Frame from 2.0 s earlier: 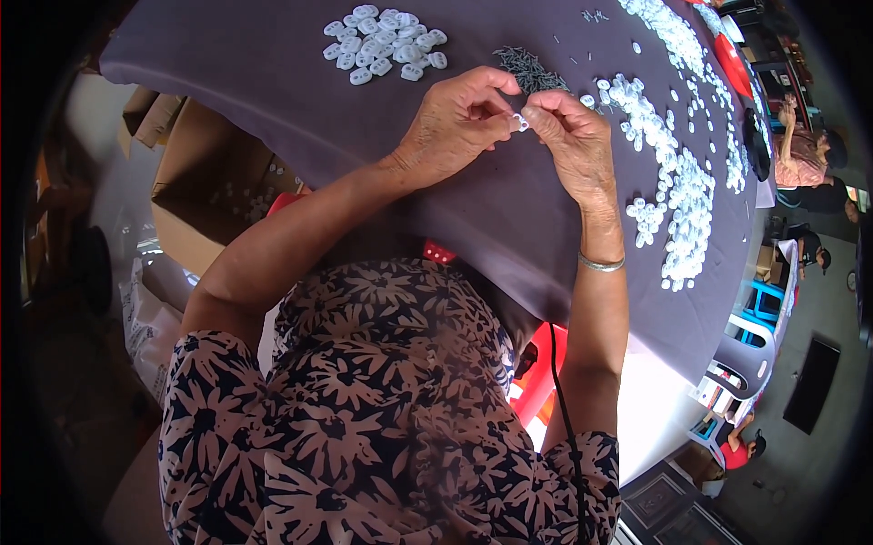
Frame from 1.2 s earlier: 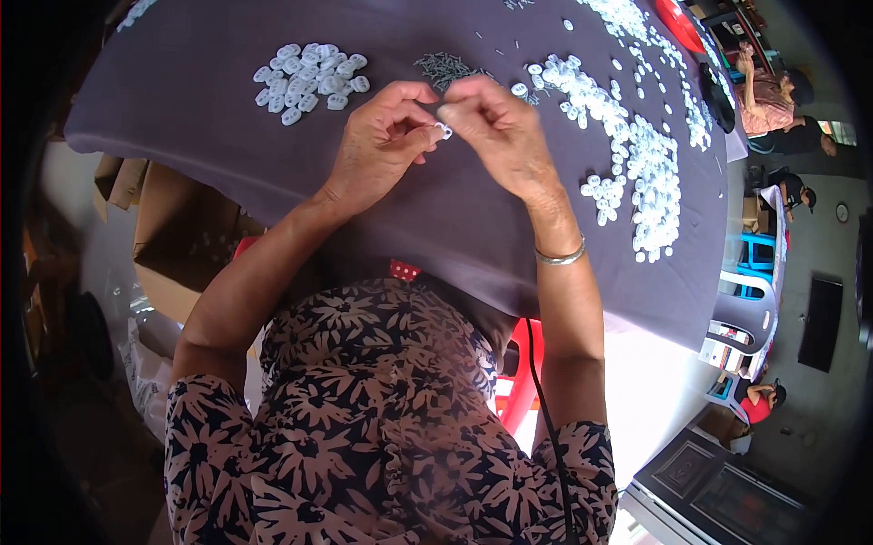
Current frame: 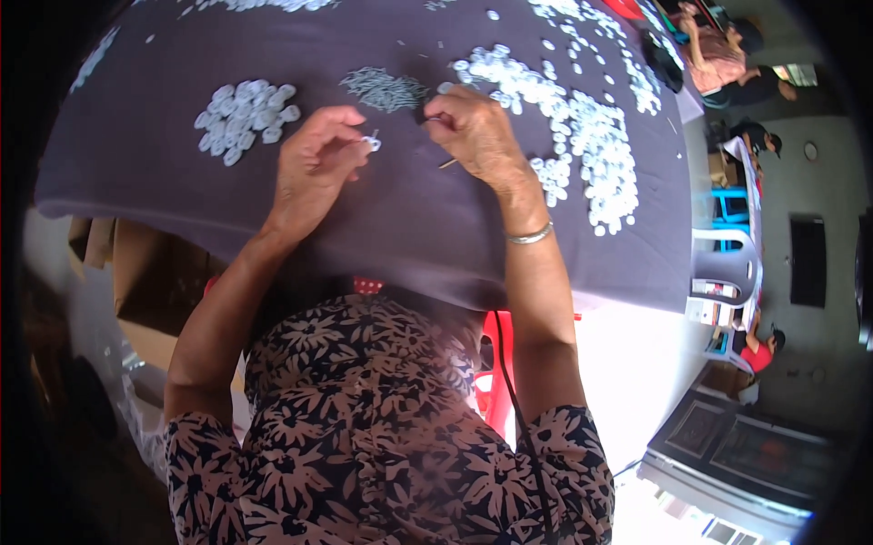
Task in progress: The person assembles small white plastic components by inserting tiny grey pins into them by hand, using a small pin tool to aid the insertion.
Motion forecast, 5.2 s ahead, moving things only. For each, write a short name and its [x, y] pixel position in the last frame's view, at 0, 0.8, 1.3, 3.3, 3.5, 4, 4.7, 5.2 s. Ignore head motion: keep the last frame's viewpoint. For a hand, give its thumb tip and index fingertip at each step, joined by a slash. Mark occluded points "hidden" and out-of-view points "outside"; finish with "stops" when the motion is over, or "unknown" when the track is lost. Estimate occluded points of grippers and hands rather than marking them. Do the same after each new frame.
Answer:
small white plastic insert: [371, 143] [383, 141] [382, 142] [385, 129] [379, 134] hidden hidden hidden
white oval plastic shell: [441, 115] [430, 122] [426, 126] [388, 134] [381, 137] [383, 157] [374, 158] [336, 133]
left hand: [367, 147]/[363, 123] [374, 146]/[374, 123] [379, 145]/[374, 122] [374, 133]/[378, 112] [374, 137]/[378, 116] [373, 152]/[392, 123] [367, 151]/[388, 118] [331, 128]/[342, 107]
right hand: [434, 124]/[436, 113] [445, 105]/[445, 100] [429, 130]/[430, 120] [386, 142]/[383, 121] [379, 149]/[374, 123] [374, 165]/[390, 148] [367, 163]/[391, 159] [388, 130]/[413, 127]

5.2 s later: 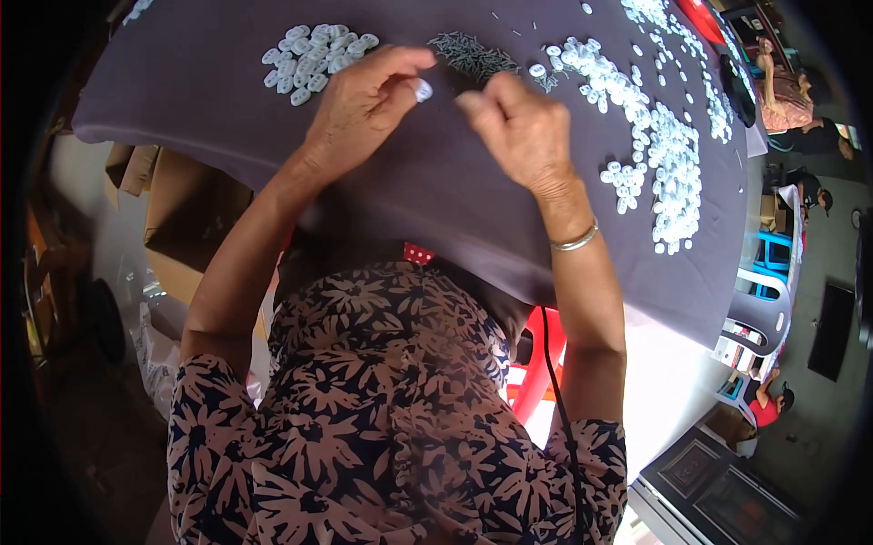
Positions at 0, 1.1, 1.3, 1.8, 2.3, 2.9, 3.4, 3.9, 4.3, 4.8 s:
white oval plastic shell: [421, 90] [367, 82] stops
left hand: [415, 85]/[430, 65] [460, 111]/[464, 97] [454, 107]/[458, 95] [446, 109]/[460, 95] [440, 110]/[448, 91] [453, 112]/[459, 105] [456, 112]/[459, 107] [460, 103]/[459, 85] [457, 100]/[451, 78] [458, 100]/[453, 76]
right hand: [474, 99]/[500, 101] [468, 102]/[466, 99] [466, 99]/[462, 99] [466, 101]/[458, 103] [452, 96]/[454, 102] [463, 105]/[463, 110] [559, 112]/[564, 111] [498, 82]/[495, 88] [472, 74]/[468, 78] [472, 74]/[470, 77]

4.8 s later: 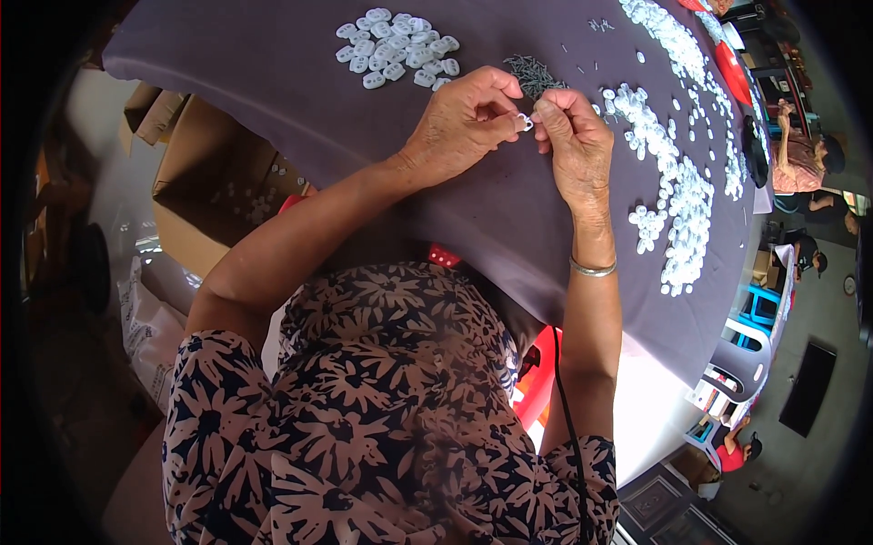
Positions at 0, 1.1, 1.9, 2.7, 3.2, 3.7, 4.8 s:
white oval plastic shell: [595, 109] [595, 109] hidden [572, 106] [570, 106] [550, 103] [532, 114]
right hand: [540, 102]/[536, 103] [519, 112]/[521, 119] [580, 103]/[576, 101] [581, 117]/[581, 104] [571, 108]/[577, 101] [556, 100]/[547, 93] [537, 110]/[530, 99]

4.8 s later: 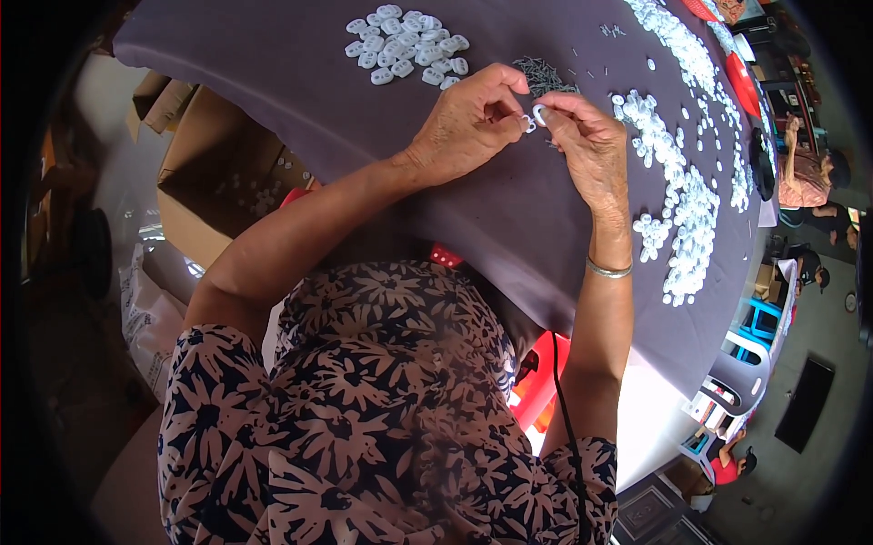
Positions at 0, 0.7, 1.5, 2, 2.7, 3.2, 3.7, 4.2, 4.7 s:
white oval plastic shell: [540, 116] [533, 113] [531, 120] hidden hidden hidden [519, 135] [523, 133] [526, 131]
left hand: [524, 123]/[527, 94] [521, 116]/[521, 89] [524, 117]/[525, 86] [518, 125]/[539, 99] [509, 127]/[541, 103] [512, 125]/[531, 90] [513, 124]/[528, 83] [510, 135]/[540, 101] [520, 124]/[531, 90]
right hand: [546, 112]/[539, 101] [528, 126]/[528, 107] [524, 130]/[529, 104] [505, 139]/[528, 138] [496, 138]/[520, 144] [497, 139]/[524, 139] [500, 142]/[528, 132] [498, 148]/[523, 148] [509, 136]/[528, 135]

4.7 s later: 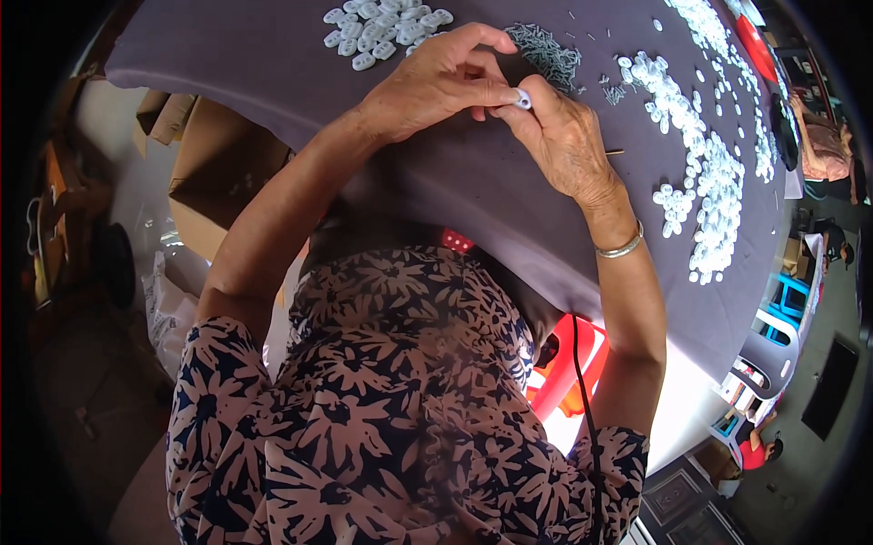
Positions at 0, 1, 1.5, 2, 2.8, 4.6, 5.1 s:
white oval plastic shell: [522, 99] [528, 80] [525, 77] [533, 68] [529, 77] [516, 114] [517, 100]
left hand: [515, 92]/[524, 57] [507, 62]/[516, 34] [513, 71]/[511, 43] [518, 62]/[504, 45] [522, 68]/[511, 54] [512, 47]/[554, 99] [507, 59]/[516, 73]
right hand: [507, 107]/[527, 105] [520, 88]/[520, 93] [517, 88]/[514, 87] [522, 80]/[522, 84] [518, 99]/[534, 63] [491, 121]/[501, 87] [511, 109]/[522, 85]

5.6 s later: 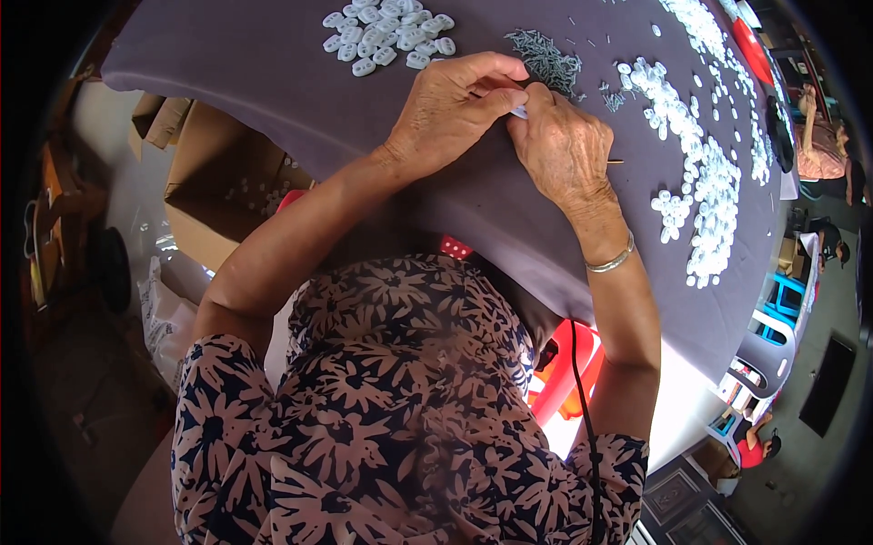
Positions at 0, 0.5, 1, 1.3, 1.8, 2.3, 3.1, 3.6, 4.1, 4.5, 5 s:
small white plastic insert: hidden [512, 107] hidden hidden hidden hidden hidden hidden [566, 84] [561, 86] [567, 89]
white oval plastic shell: [518, 112] [517, 103] [522, 115] [524, 116] [527, 110] [545, 110] [564, 89] [575, 77] [567, 77] [567, 73] [544, 59]
left hand: [520, 97]/[524, 79] [515, 93]/[515, 61] [519, 102]/[516, 58] [525, 101]/[532, 71] [524, 79]/[541, 70] [541, 46]/[591, 114] [529, 41]/[579, 105] [536, 40]/[580, 64] [554, 66]/[563, 67] [557, 67]/[561, 71] [535, 47]/[544, 56]
right hand: [519, 118]/[535, 108] [523, 119]/[537, 103] [500, 123]/[533, 112] [499, 123]/[534, 118] [515, 116]/[534, 111] [531, 112]/[542, 96] [529, 105]/[538, 90] [562, 82]/[563, 85] [593, 78]/[564, 94] [568, 77]/[559, 91] [577, 82]/[567, 91]

